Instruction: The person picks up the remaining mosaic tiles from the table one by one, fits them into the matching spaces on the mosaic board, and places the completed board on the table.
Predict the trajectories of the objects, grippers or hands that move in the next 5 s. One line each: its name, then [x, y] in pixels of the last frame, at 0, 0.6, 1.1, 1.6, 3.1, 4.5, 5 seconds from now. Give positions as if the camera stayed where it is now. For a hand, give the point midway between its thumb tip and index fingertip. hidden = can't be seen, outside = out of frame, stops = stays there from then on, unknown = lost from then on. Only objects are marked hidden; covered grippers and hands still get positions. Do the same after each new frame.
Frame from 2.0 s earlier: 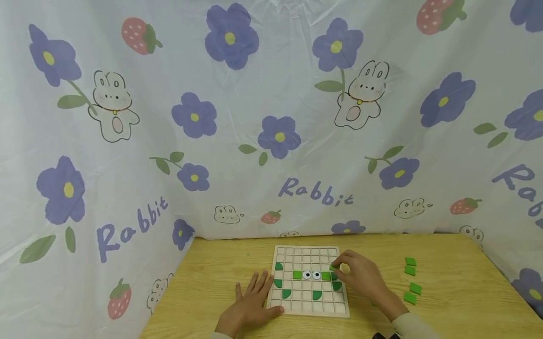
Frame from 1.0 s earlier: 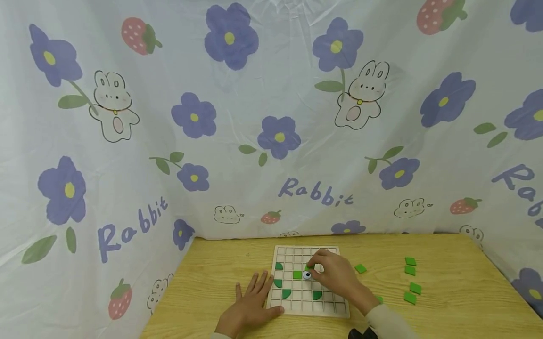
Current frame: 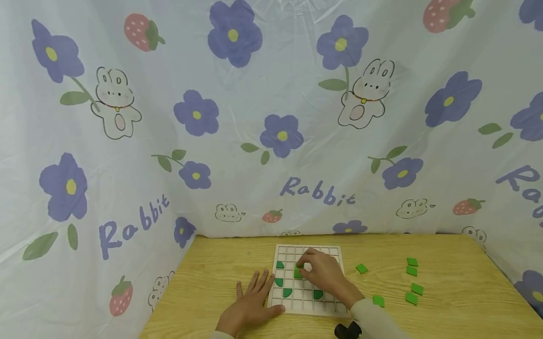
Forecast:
light green square tile: [299, 268] [291, 270] [287, 272] stops
right hand: [290, 267] [282, 269] [279, 272] [280, 274] [283, 275] [330, 263] [347, 263]

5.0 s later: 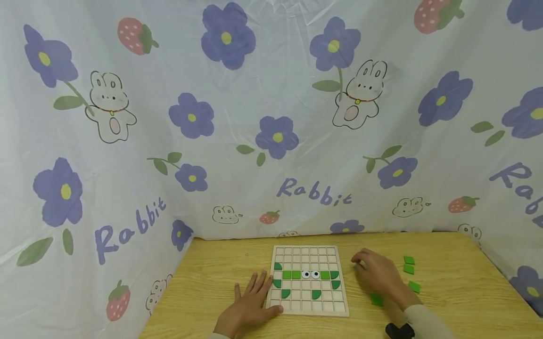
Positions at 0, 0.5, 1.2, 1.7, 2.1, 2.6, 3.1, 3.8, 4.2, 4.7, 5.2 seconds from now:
light green square tile: [359, 268] [359, 268] [361, 272] [360, 272] [360, 273] [355, 270] [349, 268] [334, 264] [325, 263] [314, 262] [305, 263]
right hand: [344, 262] [348, 264] [350, 273] [350, 274] [350, 272] [345, 269] [338, 267] [324, 264] [316, 262] [305, 261] [297, 262]

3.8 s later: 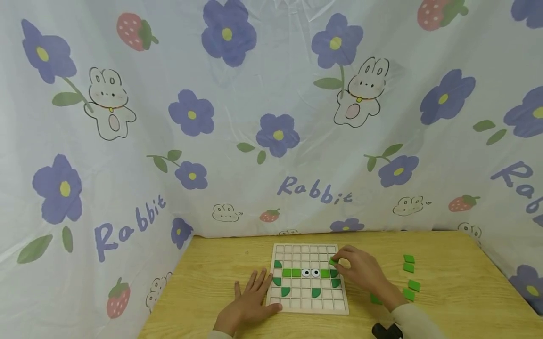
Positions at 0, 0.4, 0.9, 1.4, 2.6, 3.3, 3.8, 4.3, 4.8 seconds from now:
light green square tile: [334, 263] [326, 261] [314, 260] [305, 261] [287, 267] [280, 269] [278, 270] stops
right hand: [324, 262] [316, 260] [305, 259] [298, 261] [278, 268] [271, 269] stops

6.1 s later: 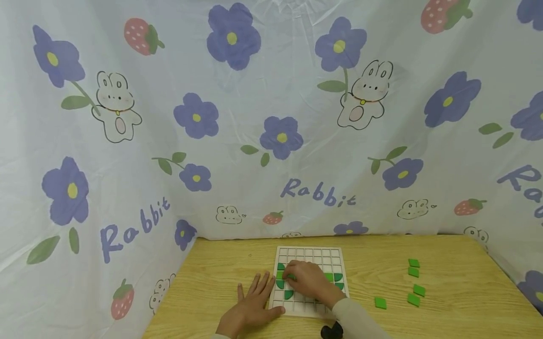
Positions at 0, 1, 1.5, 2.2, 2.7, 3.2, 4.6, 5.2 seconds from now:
right hand: [277, 278] [297, 273] [313, 273] [340, 277] [360, 281] [369, 295] [369, 307] [363, 302]

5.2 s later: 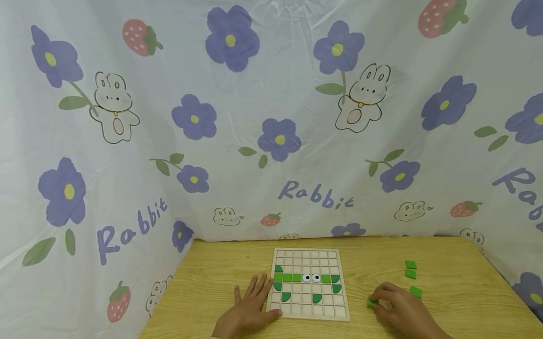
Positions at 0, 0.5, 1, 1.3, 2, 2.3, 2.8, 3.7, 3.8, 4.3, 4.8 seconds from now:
light green square tile: [372, 303] [360, 296] [343, 288] [334, 284] [316, 282] [309, 280] [300, 281] [292, 282] [291, 282] [288, 285] [286, 286]
right hand: [361, 304] [350, 296] [334, 288] [325, 284] [308, 281] [301, 280] [292, 282] [283, 282] [283, 283] [280, 284] [278, 287]

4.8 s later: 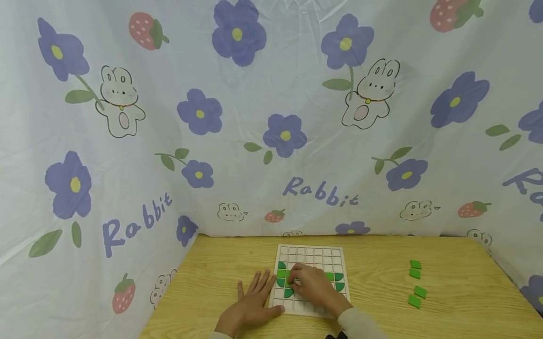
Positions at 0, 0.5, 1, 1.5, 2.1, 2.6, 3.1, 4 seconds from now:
right hand: [281, 284] [282, 284] [283, 286] [283, 285] [289, 283] [302, 278] [323, 275] [372, 284]

